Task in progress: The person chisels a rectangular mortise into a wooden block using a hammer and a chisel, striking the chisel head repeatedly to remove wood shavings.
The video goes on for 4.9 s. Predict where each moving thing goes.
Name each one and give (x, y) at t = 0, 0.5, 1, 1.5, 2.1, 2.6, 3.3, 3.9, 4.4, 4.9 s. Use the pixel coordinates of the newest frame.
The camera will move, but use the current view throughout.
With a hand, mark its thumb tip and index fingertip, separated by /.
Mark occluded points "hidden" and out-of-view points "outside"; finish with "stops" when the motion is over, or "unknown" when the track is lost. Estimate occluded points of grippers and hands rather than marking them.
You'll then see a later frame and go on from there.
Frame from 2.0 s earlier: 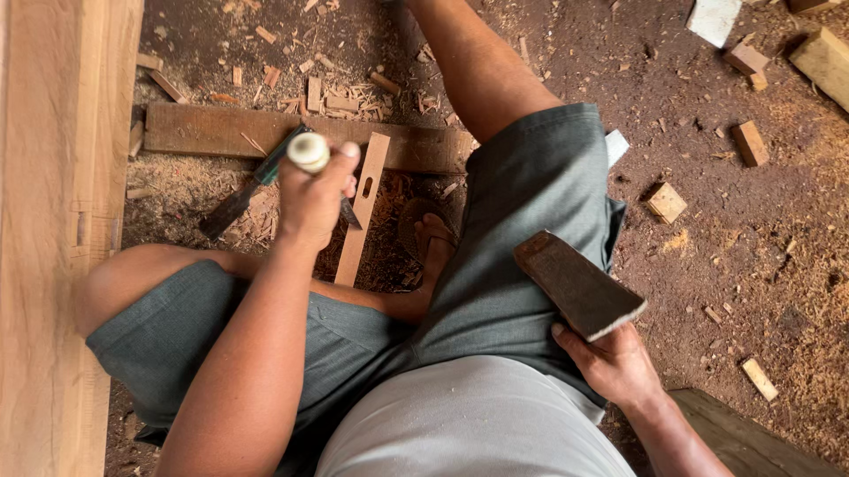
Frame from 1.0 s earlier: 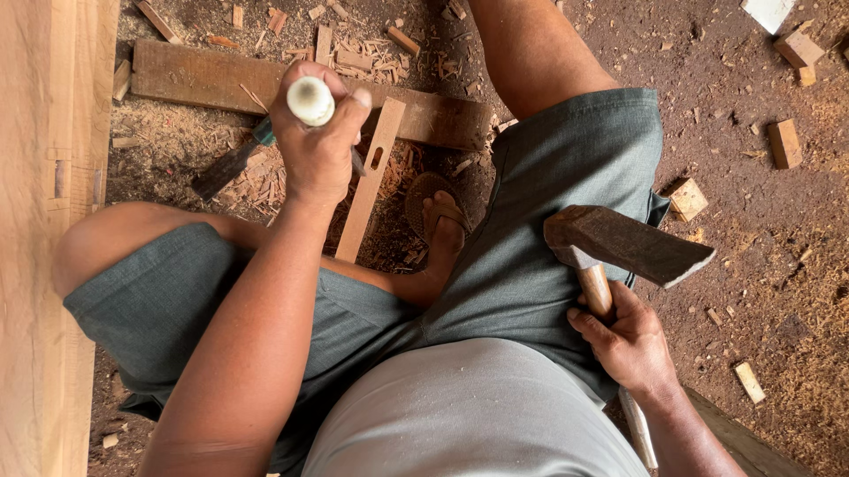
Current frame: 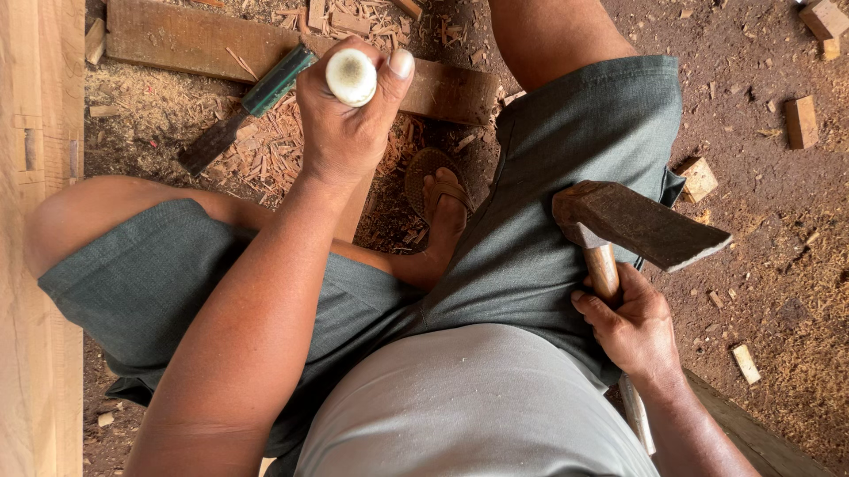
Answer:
white-handled chisel: (352, 80) (388, 86) (366, 53) (390, 55) (392, 64) (398, 79) (386, 105) (380, 90) (379, 45) (526, 219)
adze hammer with wooden handle: (600, 223) (600, 224) (597, 220) (594, 215) (592, 209) (618, 162) (502, 40) outside (600, 137) (654, 141)
left hand: (404, 59)/(390, 89) (434, 78)/(420, 94) (412, 41)/(403, 66) (435, 46)/(421, 66) (433, 60)/(419, 69) (442, 71)/(422, 87) (434, 98)/(430, 77) (428, 99)/(414, 99) (421, 37)/(403, 65) (541, 197)/(514, 203)
right hand: (577, 298)/(589, 286) (577, 299)/(588, 287) (577, 299)/(589, 285) (574, 296)/(584, 283) (572, 294)/(582, 278) (576, 262)/(591, 237) (486, 187)/(544, 207) (572, 191)/(612, 164) (574, 222)/(599, 225) (611, 208)/(622, 222)

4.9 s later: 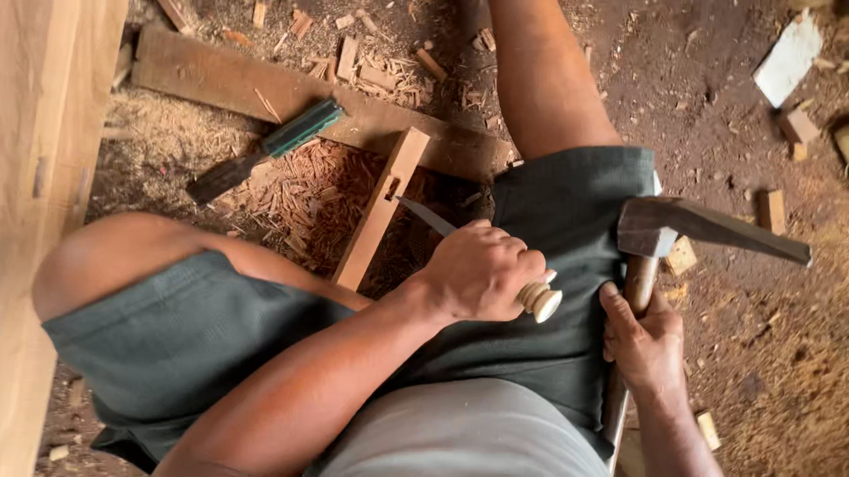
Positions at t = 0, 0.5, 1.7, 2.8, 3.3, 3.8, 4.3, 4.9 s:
white-handled chisel: (533, 297) (528, 260) (433, 177) (350, 132) (364, 133) (428, 166) (408, 178) (405, 161)
adze hammer with wooden handle: (653, 231) (659, 226) (590, 200) (658, 258) (664, 261) (644, 250) (491, 164) (554, 126)
left hand: (549, 279)/(523, 280) (532, 247)/(513, 248) (466, 192)/(460, 186) (404, 119)/(397, 141) (417, 122)/(403, 154) (470, 158)/(447, 175) (447, 168)/(452, 150) (436, 159)/(447, 147)
right hand: (607, 286)/(616, 299) (613, 284)/(622, 301) (549, 311)/(571, 313) (614, 315)/(623, 332) (616, 317)/(625, 339) (604, 314)/(619, 325) (531, 275)/(575, 262) (563, 303)/(606, 273)

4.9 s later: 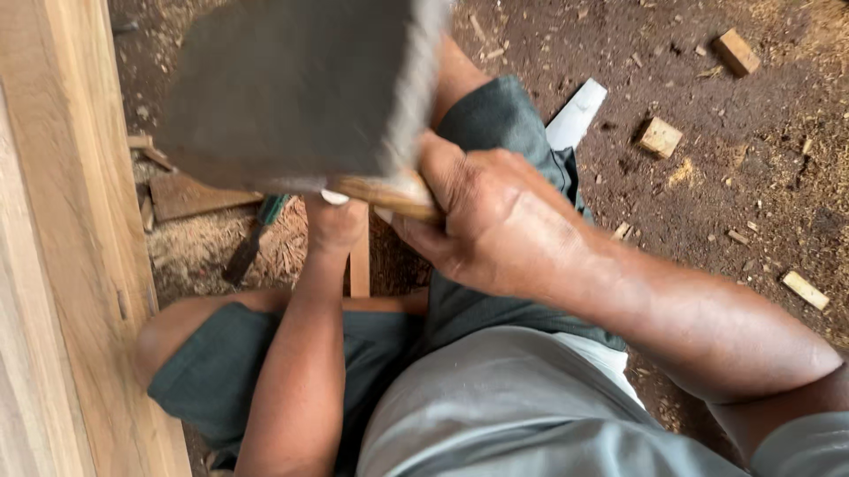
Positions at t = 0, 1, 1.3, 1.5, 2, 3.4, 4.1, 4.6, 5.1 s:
white-handled chisel: (334, 197) (337, 173) (271, 291) (327, 224) (468, 231) (383, 198) (352, 211) (348, 182) (299, 180)
adze hammer with wooden handle: (312, 119) (506, 179) (545, 178) (541, 168) (584, 164) (465, 154) (375, 175) (420, 182) (558, 166)
left hand: (355, 184)/(360, 172) (369, 169)/(364, 180) (354, 208)/(346, 228) (353, 188)/(339, 198) (464, 225)/(450, 222) (393, 185)/(389, 198) (388, 185)/(374, 155) (385, 170)/(384, 177) (335, 140)/(333, 164)
right hand: (413, 225)/(431, 189) (526, 248)/(549, 239) (543, 240)/(556, 232) (543, 236)/(567, 231) (572, 244)/(586, 245) (473, 223)/(497, 203) (450, 223)/(462, 203) (476, 239)/(492, 226) (559, 235)/(579, 232)

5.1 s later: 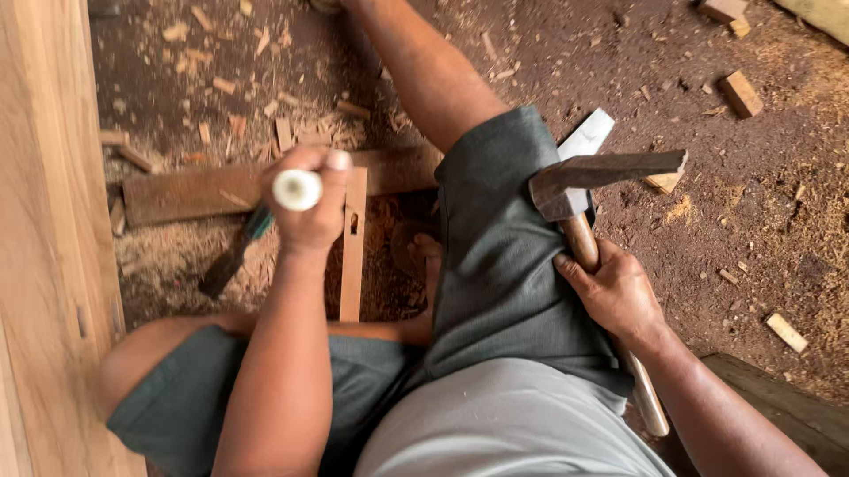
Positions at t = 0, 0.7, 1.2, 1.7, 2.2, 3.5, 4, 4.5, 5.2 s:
white-handled chisel: (297, 191) (325, 167) (372, 154) (302, 140) (388, 144) (328, 142) (336, 159) (344, 202) (305, 279)
adze hammer with wooden handle: (564, 189) (571, 186) (569, 184) (577, 184) (575, 180) (575, 181) (539, 113) (494, 173) (562, 172)
left hand: (339, 151)/(335, 175) (362, 149)/(348, 181) (403, 152)/(388, 172) (344, 128)/(342, 144) (418, 141)/(403, 154) (371, 134)/(362, 156) (376, 150)/(365, 165) (383, 184)/(366, 206) (335, 248)/(332, 260)
right hand: (560, 260)/(579, 258) (559, 255)/(577, 263) (557, 253)/(575, 260) (562, 253)/(576, 262) (562, 250)/(578, 261) (559, 251)/(580, 266) (518, 220)/(542, 202) (510, 249)/(538, 237) (554, 242)/(578, 248)

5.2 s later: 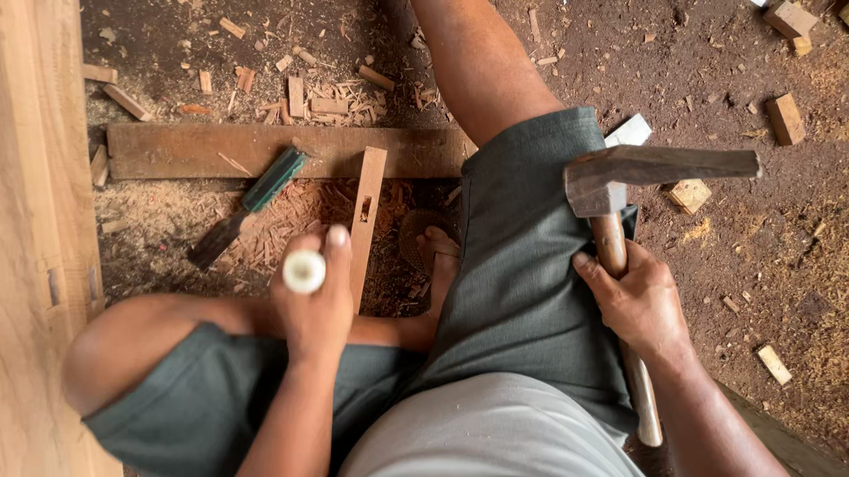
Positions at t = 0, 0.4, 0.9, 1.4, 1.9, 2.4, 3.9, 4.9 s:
white-handled chisel: (304, 270) (342, 300) (364, 291) (376, 303) (363, 296) (352, 213) hidden (328, 312)
adze hammer with wooden handle: (600, 184) (614, 186) (624, 185) (612, 185) (615, 184) (579, 172) (373, 203) (600, 193)
left hand: (341, 238)/(336, 251) (385, 255)/(368, 269) (414, 264)/(394, 269) (418, 280)/(399, 283) (411, 269)/(389, 273) (396, 207)/(378, 211) (388, 176)/(385, 163) (365, 269)/(351, 281)
right hand: (579, 260)/(600, 267) (588, 257)/(610, 276) (594, 258)/(612, 277) (584, 257)/(605, 276) (588, 257)/(607, 274) (557, 252)/(585, 255) (438, 250)/(459, 239) (576, 269)/(592, 276)

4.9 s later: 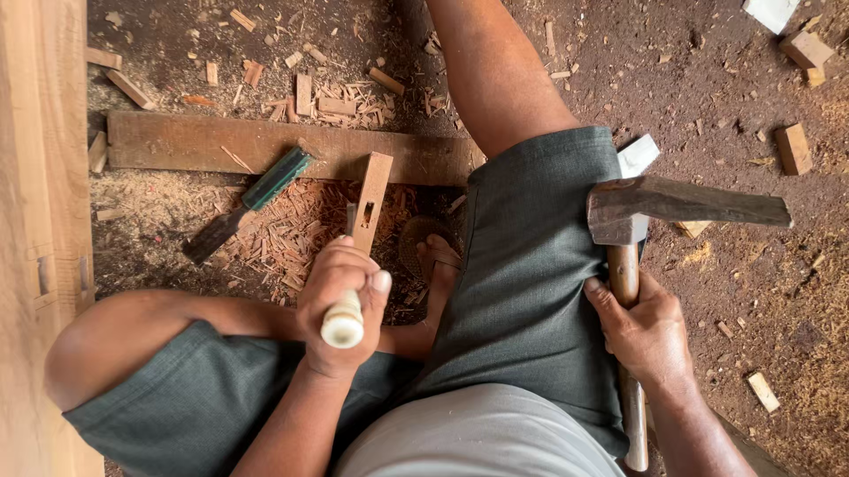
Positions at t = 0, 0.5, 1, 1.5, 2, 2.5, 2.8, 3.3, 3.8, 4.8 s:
white-handled chisel: (344, 317) (363, 314) (371, 303) (371, 260) (372, 223) (372, 191) (357, 211) (309, 275) (362, 311) (370, 313)
adze hammer with wooden handle: (621, 212) (632, 218) (622, 217) (430, 224) (474, 230) (552, 222) (414, 225) (597, 203) (605, 191) (603, 190)
left hand: (384, 275)/(369, 287) (409, 275)/(389, 286) (418, 271)/(398, 276) (408, 192)/(405, 174) (409, 189)/(404, 144) (409, 193)/(403, 160) (414, 198)/(414, 184) (378, 230)/(347, 245) (400, 267)/(384, 279) (417, 281)/(396, 289)
right hand: (591, 287)/(605, 295) (595, 285)/(612, 304) (594, 290)/(610, 306) (465, 279)/(487, 254) (472, 315)/(493, 289) (497, 327)/(523, 298) (475, 284)/(492, 274) (574, 280)/(593, 280) (576, 274)/(592, 285) (578, 273)/(594, 286)

